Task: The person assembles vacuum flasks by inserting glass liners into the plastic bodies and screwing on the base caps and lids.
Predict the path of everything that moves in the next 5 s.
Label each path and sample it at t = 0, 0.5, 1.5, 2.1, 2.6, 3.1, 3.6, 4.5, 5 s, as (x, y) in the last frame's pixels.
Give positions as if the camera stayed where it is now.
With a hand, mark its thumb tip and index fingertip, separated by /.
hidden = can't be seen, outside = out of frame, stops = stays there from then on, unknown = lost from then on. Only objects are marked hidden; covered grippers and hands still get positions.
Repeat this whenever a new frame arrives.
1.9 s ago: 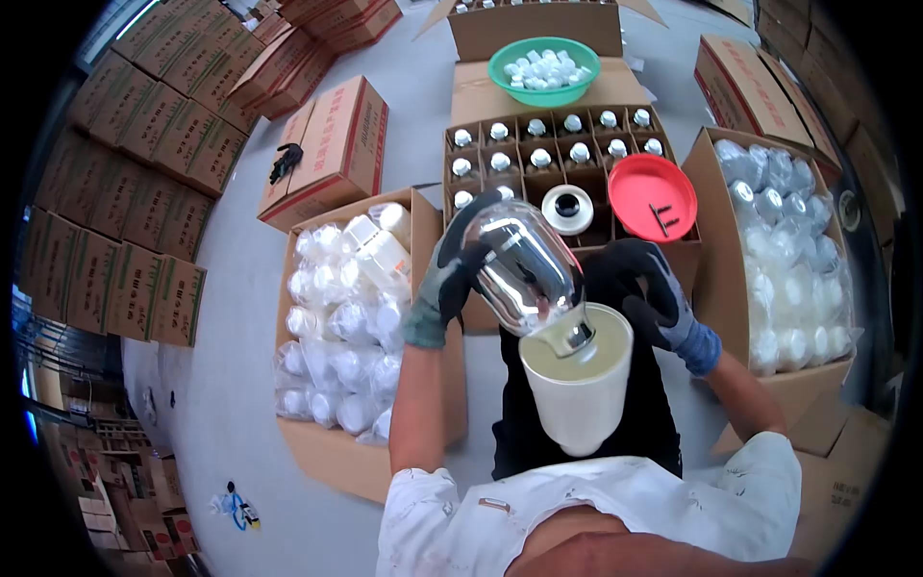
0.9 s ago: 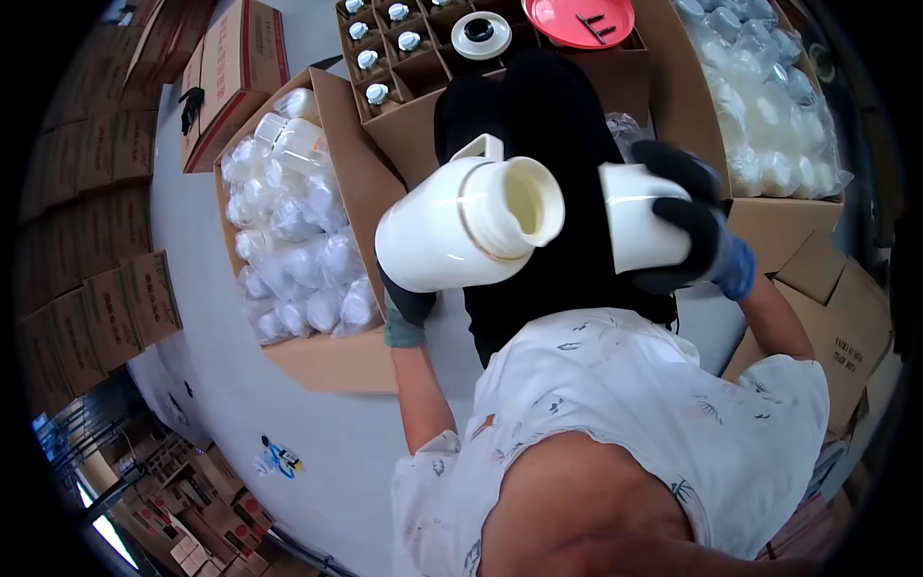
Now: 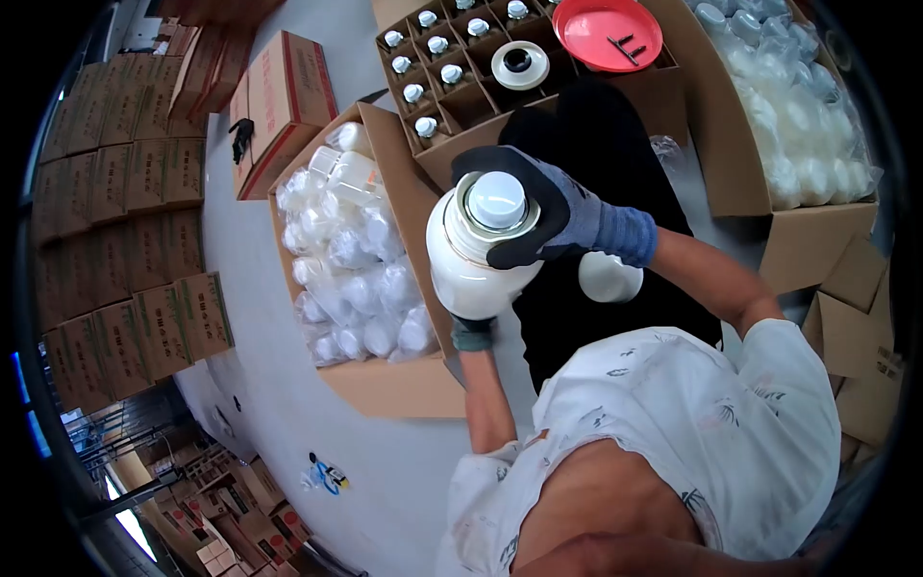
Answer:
white plastic flask body: (477, 260) (484, 255) (580, 253) (575, 235) (575, 235) (575, 235) (590, 252) (626, 287) (628, 192)
silver glass liner: (495, 206) (526, 223) (570, 226) (568, 205) (568, 205) (568, 205) hidden hidden hidden
white cup lid: (610, 276) (621, 259) hidden hidden (610, 295) (610, 295) (605, 289) (580, 333) (532, 227)
white round base cap: (519, 65) (519, 65) (519, 65) (449, 29) (447, 85) (523, 57) (576, 189) (671, 236) (699, 175)
black screw plug: (518, 61) (518, 61) (518, 61) (491, 70) (463, 82) hidden hidden hidden hidden
left hand: (500, 272)/(481, 249) (495, 266)/(482, 246) (572, 206)/(562, 185) (454, 49)/(455, 38) (432, 100)/(430, 63) (546, 121)/(533, 44) (572, 224)/(571, 167) (586, 253)/(594, 241) (610, 223)/(616, 192)
right hand: (503, 266)/(474, 165) (631, 298)/(595, 221) (549, 80)/(538, 60) (465, 44)/(445, 9) (511, 96)/(471, 49) (515, 51)/(474, 30) (565, 151)/(535, 127) (686, 244)/(671, 194) (686, 163)/(663, 140)

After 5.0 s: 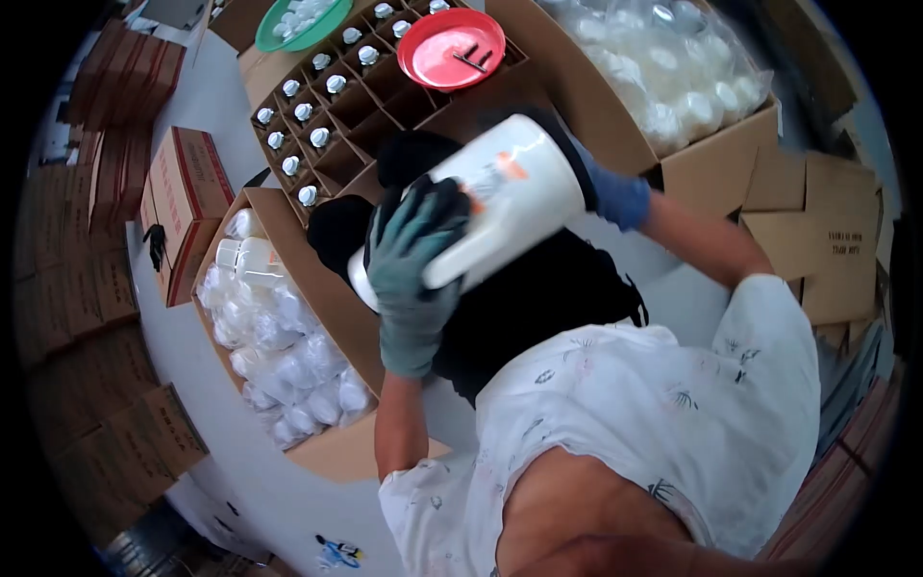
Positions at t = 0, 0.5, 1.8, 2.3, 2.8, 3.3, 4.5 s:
white plastic flask body: (493, 199) (476, 207) (362, 294) (376, 257) (330, 198) (352, 263) (499, 282)
white cup lid: (366, 274) (403, 286) hidden hidden hidden hidden (414, 202)
white round base cap: (555, 156) (527, 143) (342, 216) (388, 203) (344, 142) (369, 220) hidden
black screw plug: hidden hidden (357, 222) (398, 201) (362, 137) (371, 217) hidden
two-pronged metal key: (472, 58) (472, 58) (332, 112) (379, 183) (415, 114) hidden (477, 52)
left hand: (447, 242)/(444, 210) (406, 192)/(412, 177) (293, 262)/(303, 248) (302, 249)/(311, 236) (264, 234)/(264, 212) (289, 213)/(305, 204) (405, 290)/(402, 256)
right hand: (526, 151)/(500, 138) (510, 112)/(477, 102) (357, 101)/(323, 98) (386, 190)/(367, 189) (416, 121)/(400, 115) (396, 174)/(346, 197) (473, 51)/(468, 43)

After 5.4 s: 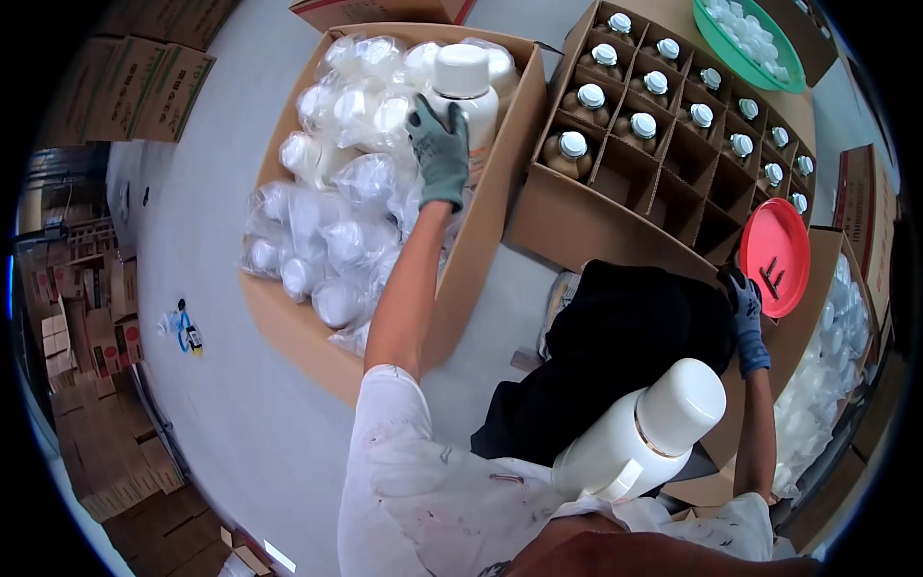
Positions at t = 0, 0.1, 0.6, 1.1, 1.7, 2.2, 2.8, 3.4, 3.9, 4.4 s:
white plastic flask body: (620, 453) (620, 453) (620, 453) (620, 453) (620, 453) (620, 453) (620, 453) (600, 487) (304, 245) (331, 175)
white cup lid: (681, 404) (681, 404) (681, 404) (681, 404) (681, 404) (681, 404) (681, 404) (657, 460) (249, 339) (324, 152)
white plastic flask body: (467, 123) (470, 117) (469, 84) (644, 123) (626, 136) stops
white cup lid: (461, 69) (477, 73) (481, 37) (693, 194) (615, 217) stops
white round base cap: hidden hidden hidden (611, 88) (647, 94) hidden hidden hidden hidden hidden
clear plastic bag: (395, 118) (395, 118) (395, 118) (395, 118) (451, 76) (771, 248) (711, 415) (618, 498) (301, 253) (327, 163)
left hand: (458, 108)/(416, 91) (481, 115)/(438, 100) (488, 112)/(446, 76) (652, 195)/(668, 177) (449, 85)/(452, 67) (710, 345)/(757, 248) (620, 422)/(642, 392) (574, 503)/(583, 469) (313, 299)/(328, 276) (359, 181)/(354, 186)
right hand: (722, 293)/(724, 275) (719, 294)/(721, 276) (725, 278)/(738, 245) (708, 196)/(714, 179) (679, 193)/(680, 149) (847, 218)/(817, 181) (745, 423)/(759, 403) (617, 532)/(620, 525) (533, 441)/(515, 415) (618, 342)/(610, 308)

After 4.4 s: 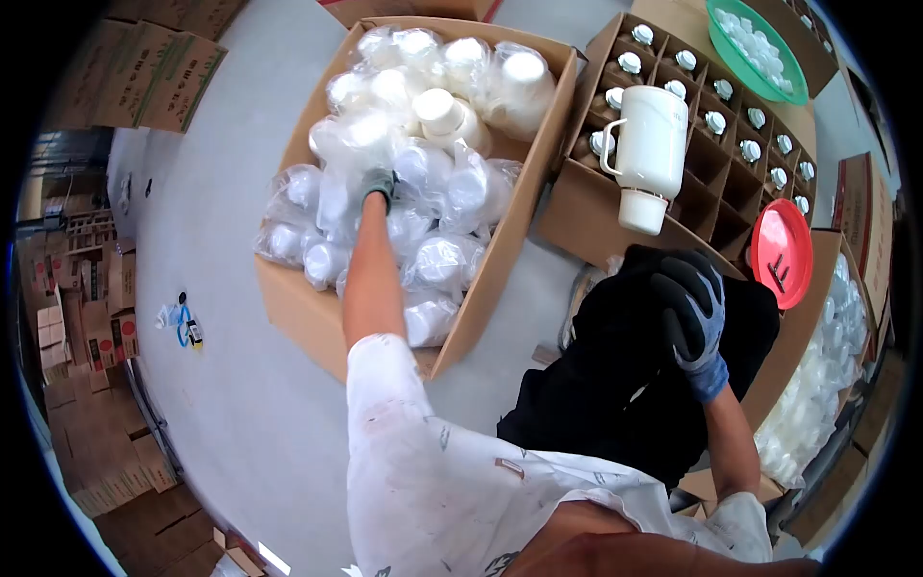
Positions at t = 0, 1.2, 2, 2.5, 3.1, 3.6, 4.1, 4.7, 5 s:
white plastic flask body: (361, 162) (388, 145) (388, 145) (388, 145) (388, 145) hidden hidden hidden hidden
white cup lid: (363, 134) (433, 274) hidden hidden hidden hidden hidden hidden hidden
white plastic flask body: (650, 140) (678, 446) (689, 435) (684, 414) (684, 414) (684, 414) (671, 443) (513, 359) (573, 417)
white cup lid: (642, 212) (631, 484) (660, 498) hidden hidden hidden (668, 518) (711, 524) (710, 531)
white round base cap: hidden (732, 435) (751, 414) (778, 222) (736, 199) (742, 216) (748, 233) stops
black screw plug: hidden (719, 410) (738, 396) (777, 239) hidden hidden (754, 232) stops
silver glass liner: (596, 146) (596, 146) (596, 146) (596, 146) (608, 152) (783, 254) (711, 425) (563, 379) (598, 403)
clear plastic bag: (359, 149) (388, 145) (388, 145) (388, 145) (388, 145) hidden hidden hidden hidden
left hand: (389, 169)/(383, 174) (758, 365)/(769, 344) (723, 419)/(747, 356) (761, 245)/(758, 215) (616, 162)/(613, 130) (806, 323)/(832, 236) (701, 462)/(738, 405) (518, 408)/(517, 376) (544, 419)/(560, 391)
right hand: (668, 312)/(663, 280) (709, 452)/(732, 433) (772, 425)/(786, 387) (771, 254)/(801, 211) (726, 203)/(743, 179) (794, 269)/(787, 213) (734, 463)/(763, 425) (688, 542)/(732, 529) (655, 533)/(714, 487)

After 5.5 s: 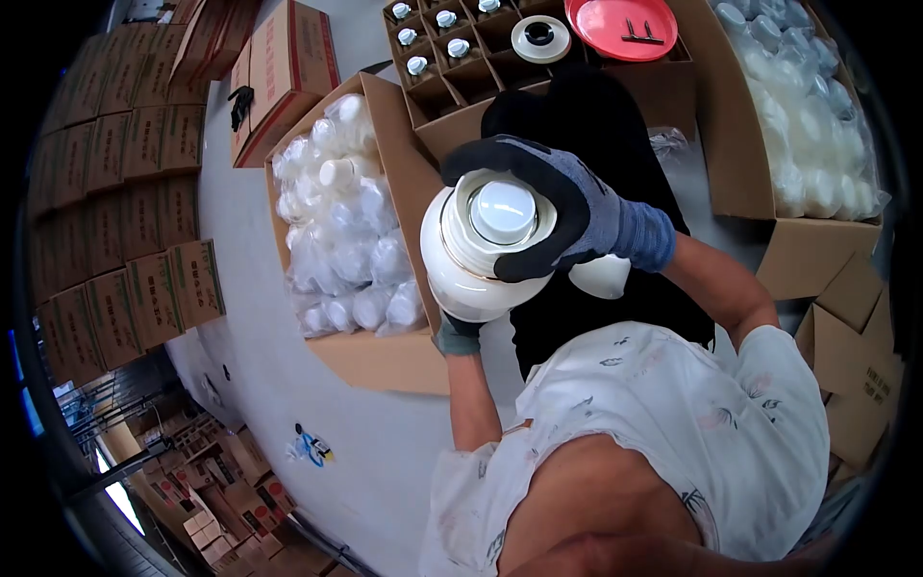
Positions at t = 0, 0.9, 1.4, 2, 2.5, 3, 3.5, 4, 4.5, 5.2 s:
white plastic flask body: (479, 257) (469, 246) (479, 242) (472, 255) (457, 259) (469, 273) (477, 271) (474, 277) (471, 294) (490, 294)
silver glass liner: (503, 212) (476, 242) (491, 234) (493, 230) (466, 252) (477, 257) (489, 249) (485, 260) (475, 283) (507, 268)
left hand: (492, 283)/(461, 260) (494, 262)/(470, 237) (486, 261)/(464, 236) (486, 272)/(471, 249) unknown
right hand: (496, 270)/(461, 166) (597, 301)/(570, 239) (591, 290)/(562, 196) (498, 305)/(436, 172) (486, 289)/(476, 238) (508, 302)/(497, 240) (520, 313)/(493, 211) (525, 318)/(508, 249) (518, 322)/(503, 274) (546, 315)/(552, 263)

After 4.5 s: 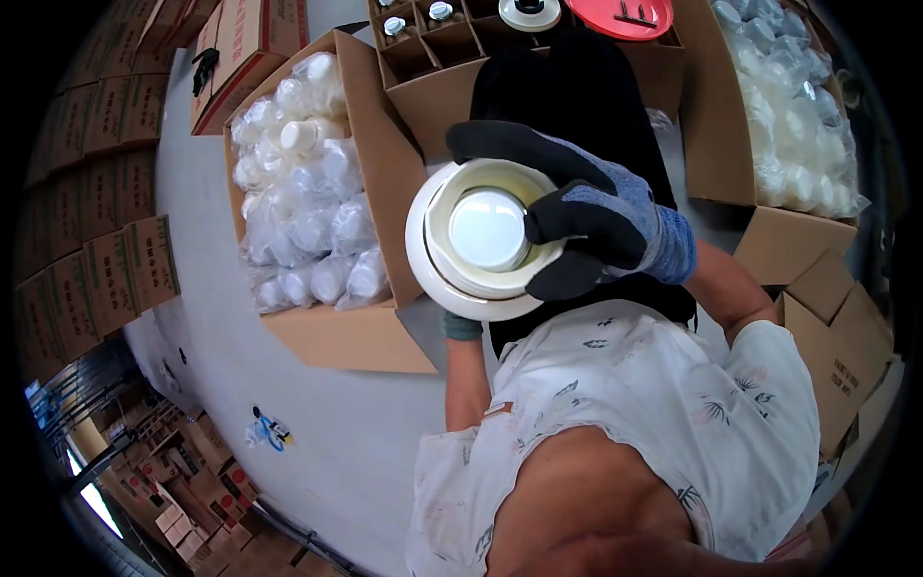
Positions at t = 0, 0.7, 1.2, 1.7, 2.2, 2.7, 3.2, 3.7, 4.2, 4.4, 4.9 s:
white plastic flask body: (476, 245) (497, 243) (514, 241) (526, 228) (485, 234) (479, 165) (474, 117) (471, 83) (560, 180) stops
white cup lid: (599, 247) (599, 247) (599, 247) (599, 247) (598, 240) (597, 235) (519, 157) (638, 83) (628, 134) (623, 157) (608, 215)
white round base cap: (529, 12) (529, 12) (529, 12) (529, 12) (529, 12) (529, 12) (529, 12) (529, 12) outside (514, 4) outside
silver glass liner: (489, 228) (526, 210) (552, 184) (575, 141) hidden hidden hidden hidden (562, 146) (555, 138) (555, 138)
right hand: (538, 278)/(525, 218) (572, 270)/(585, 208) (602, 253)/(613, 184) (603, 231)/(619, 113) (561, 291)/(527, 132) (598, 212)/(590, 171) (559, 243)/(531, 185) (637, 147)/(632, 79) (535, 4)/outside (517, 12)/outside (571, 21)/outside

